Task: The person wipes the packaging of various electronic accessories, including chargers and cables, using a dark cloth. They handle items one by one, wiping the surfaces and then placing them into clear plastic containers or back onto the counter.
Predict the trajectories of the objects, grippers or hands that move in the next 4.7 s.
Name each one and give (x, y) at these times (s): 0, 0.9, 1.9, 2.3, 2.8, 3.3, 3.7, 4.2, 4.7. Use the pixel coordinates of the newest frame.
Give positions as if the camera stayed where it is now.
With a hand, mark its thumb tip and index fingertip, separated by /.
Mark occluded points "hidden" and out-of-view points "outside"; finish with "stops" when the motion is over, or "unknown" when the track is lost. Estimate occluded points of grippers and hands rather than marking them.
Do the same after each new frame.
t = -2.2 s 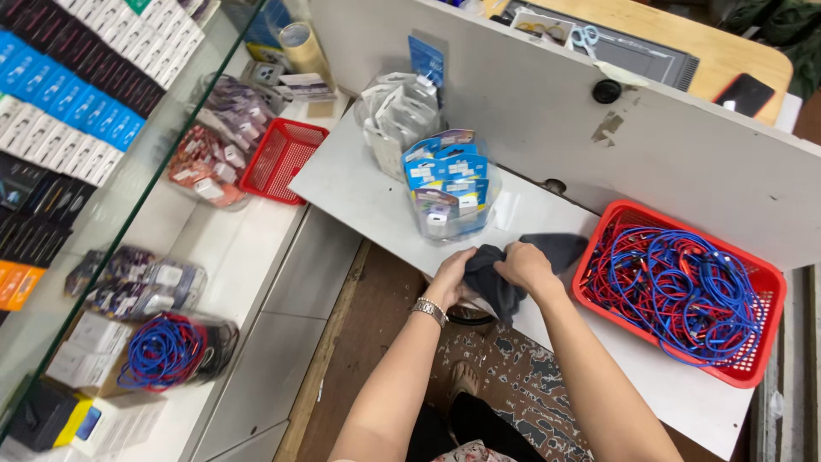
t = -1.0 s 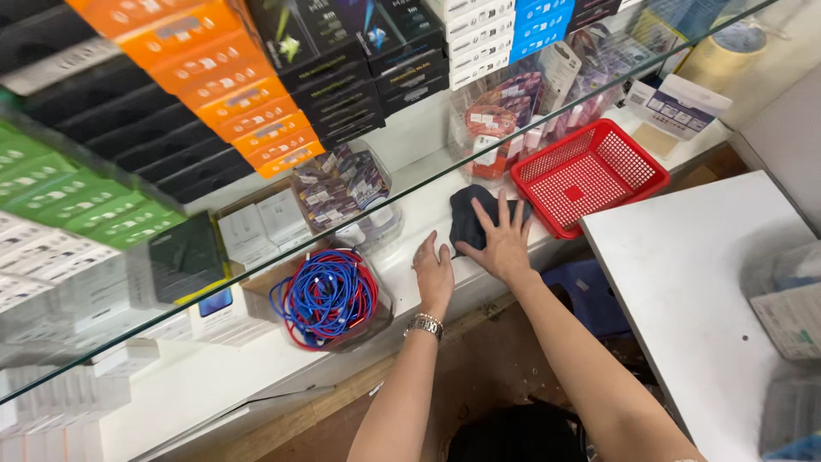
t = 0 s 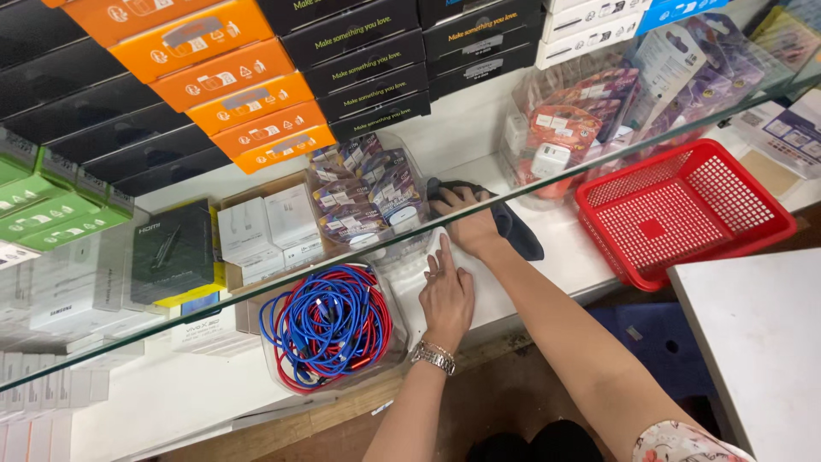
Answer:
dark grey cloth: (494, 216) (497, 305) (508, 194) (540, 242) (537, 315) (610, 355) outside outside hidden
left hand: (461, 273)/(437, 236) (451, 291)/(433, 262) (478, 267)/(446, 240) (449, 264)/(439, 246) (460, 290)/(439, 269) (510, 301)/(507, 309) (664, 402)/(665, 396) outside outside
right hand: (446, 224)/(433, 205) (449, 325)/(440, 304) (449, 186)/(457, 158) (474, 259)/(456, 237) (471, 327)/(463, 298) (587, 321)/(587, 285) outside/(760, 451) outside outside

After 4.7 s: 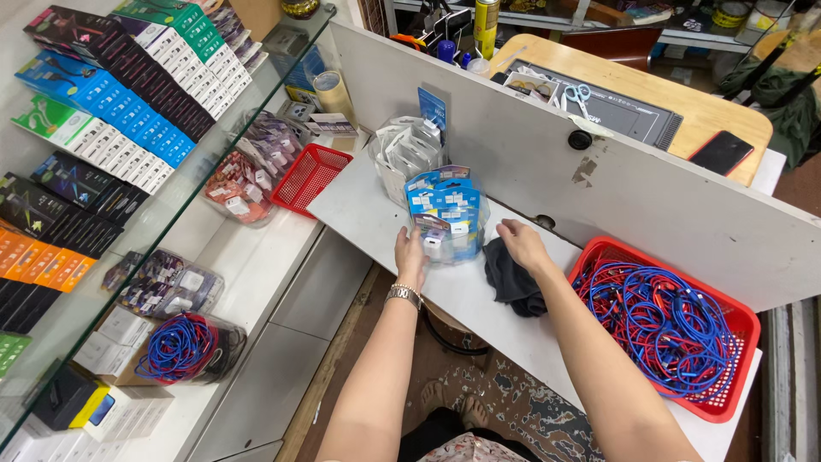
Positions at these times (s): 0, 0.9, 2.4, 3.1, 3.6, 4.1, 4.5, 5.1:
clear tub of blue packets: (445, 217) (405, 227) (225, 223) (207, 220) stops
empty red plastic basket: (310, 178) (310, 178) (310, 178) (310, 178) (310, 178) (268, 192) (245, 236) (322, 224)
left hand: (417, 228)/(405, 228) (381, 250)/(371, 236) (222, 244)/(216, 250) (194, 233)/(194, 235) (231, 231)/(243, 237) (260, 229)/(267, 233) (237, 275)/(232, 286) (274, 233)/(273, 236)
right hand: (495, 229)/(503, 220) (444, 234)/(444, 216) (244, 205)/(251, 195) (213, 199)/(215, 202) (254, 204)/(262, 197) (263, 232)/(261, 235) (277, 204)/(276, 190) (375, 215)/(381, 213)

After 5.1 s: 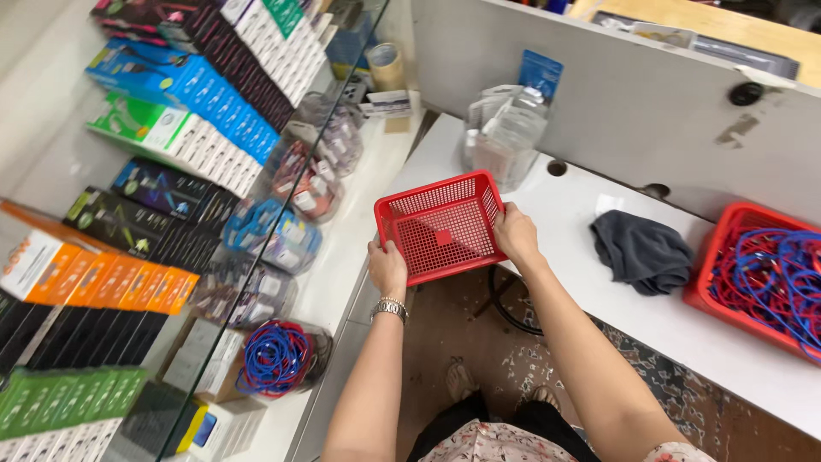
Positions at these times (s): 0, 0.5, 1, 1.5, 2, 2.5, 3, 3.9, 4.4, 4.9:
empty red plastic basket: (441, 227) (621, 241) outside outside outside stops
clear tub of red charger packets: (308, 184) (308, 184) (308, 184) (308, 184) (308, 184) (308, 184) (308, 184) (330, 192) (361, 195) (363, 202)
left hand: (386, 242)/(382, 244) (565, 234)/(559, 232) (808, 270)/(799, 257) (794, 256)/(769, 245) (646, 233)/(646, 229) (440, 214)/(442, 212) (339, 216)/(329, 216) (316, 199)/(317, 199) (354, 219)/(333, 214) (351, 230)/(317, 223)
right hand: (500, 212)/(501, 208) (719, 272)/(731, 251) outside outside (695, 245)/(692, 235) (457, 218)/(454, 211) (364, 203)/(365, 197) (338, 179)/(339, 172) (379, 188)/(381, 178) (397, 211)/(393, 194)

